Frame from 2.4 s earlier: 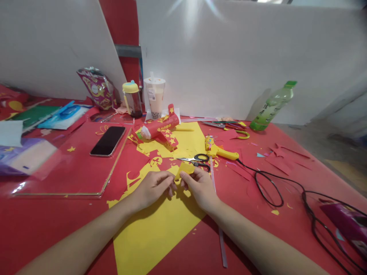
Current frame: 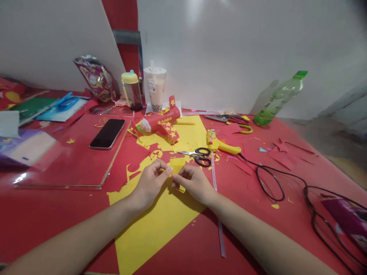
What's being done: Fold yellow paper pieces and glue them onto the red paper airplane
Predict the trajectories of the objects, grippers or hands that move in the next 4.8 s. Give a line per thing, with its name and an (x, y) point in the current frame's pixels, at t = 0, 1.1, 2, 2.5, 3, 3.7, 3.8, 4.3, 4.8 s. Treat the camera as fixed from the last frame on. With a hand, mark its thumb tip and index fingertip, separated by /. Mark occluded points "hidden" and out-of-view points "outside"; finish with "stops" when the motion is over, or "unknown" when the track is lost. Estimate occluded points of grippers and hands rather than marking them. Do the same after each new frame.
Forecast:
left hand: (174, 168)/(169, 176) (171, 168)/(167, 176) (170, 165)/(167, 172) (173, 172)/(168, 182) (174, 172)/(169, 183) (173, 175)/(171, 182) (174, 179)/(173, 182) (170, 168)/(169, 169) (172, 170)/(169, 175)
right hand: (170, 175)/(177, 182) (174, 173)/(180, 172) (180, 164)/(186, 174) (181, 165)/(186, 174) (179, 168)/(187, 172) (173, 177)/(173, 171) (173, 175)/(175, 174) (176, 172)/(178, 172) (178, 172)/(178, 171)

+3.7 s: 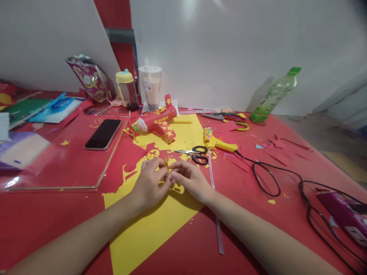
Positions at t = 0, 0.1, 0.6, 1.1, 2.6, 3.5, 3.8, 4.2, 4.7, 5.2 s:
left hand: (169, 174)/(168, 181) (171, 178)/(170, 181) (167, 167)/(166, 168) (168, 169)/(165, 174) (170, 166)/(170, 168) (172, 168)/(171, 169) (170, 168)/(171, 170) stops
right hand: (169, 176)/(170, 170) (169, 174)/(172, 173) (173, 171)/(174, 171) (174, 171)/(175, 170) (171, 176)/(173, 178) (175, 168)/(174, 169) (174, 168)/(172, 169) stops

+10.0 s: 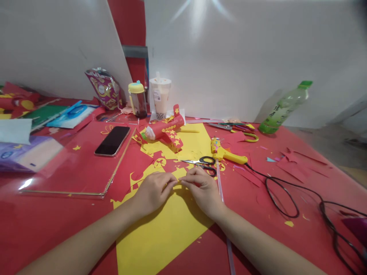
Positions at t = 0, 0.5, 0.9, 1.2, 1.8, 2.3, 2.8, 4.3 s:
small yellow paper piece: (178, 182) (178, 179) (177, 179) (176, 179) (176, 180) (178, 178) (177, 174) (181, 175)
left hand: (175, 181)/(175, 187) (173, 181)/(176, 182) (171, 178)/(174, 181) (172, 180)/(174, 182) (174, 179)/(173, 182) (171, 175)/(169, 180) (171, 174)/(172, 178) (179, 184)/(177, 183)
right hand: (182, 180)/(177, 183) (182, 178)/(179, 181) (183, 178)/(179, 179) (178, 180)/(176, 179) (180, 179)/(178, 183) (189, 178)/(189, 184) (180, 178)/(181, 178) (181, 178)/(184, 177)

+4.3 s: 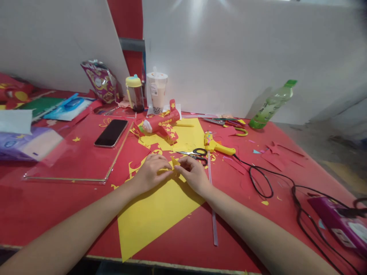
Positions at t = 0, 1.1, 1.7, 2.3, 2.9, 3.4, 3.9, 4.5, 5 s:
small yellow paper piece: (175, 163) (171, 167) (170, 166) (169, 167) (170, 168) (170, 168) (174, 166) (173, 163) (174, 172)
left hand: (173, 171)/(172, 171) (169, 166)/(171, 168) (167, 163)/(169, 164) (166, 163)/(168, 165) (166, 164)/(168, 165) (167, 164)/(168, 167) (172, 170)/(171, 176) (170, 166)/(170, 162) (171, 171)/(171, 176)
right hand: (175, 166)/(178, 165) (171, 168)/(172, 171) (172, 168)/(173, 171) (172, 168)/(173, 171) (173, 170)/(173, 173) (173, 169)/(174, 174) (178, 163)/(180, 166) (175, 166)/(173, 169) (178, 173)/(178, 179)

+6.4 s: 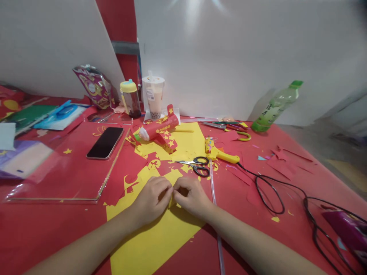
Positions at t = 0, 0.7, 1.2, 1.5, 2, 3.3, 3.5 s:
small yellow paper piece: (171, 196) (170, 192) (167, 187) (169, 187) (171, 187) (171, 192) (171, 193)
left hand: (171, 188)/(170, 197) (169, 184)/(169, 193) (162, 176)/(162, 184) (167, 184)/(167, 191) (170, 189)/(169, 183) (171, 186)/(168, 192) (170, 185)/(166, 194)
right hand: (177, 192)/(178, 199) (174, 186)/(175, 190) (177, 190)/(176, 194) (173, 185)/(173, 188) (176, 182)/(176, 188) (172, 189)/(170, 196) (171, 188)/(172, 196)

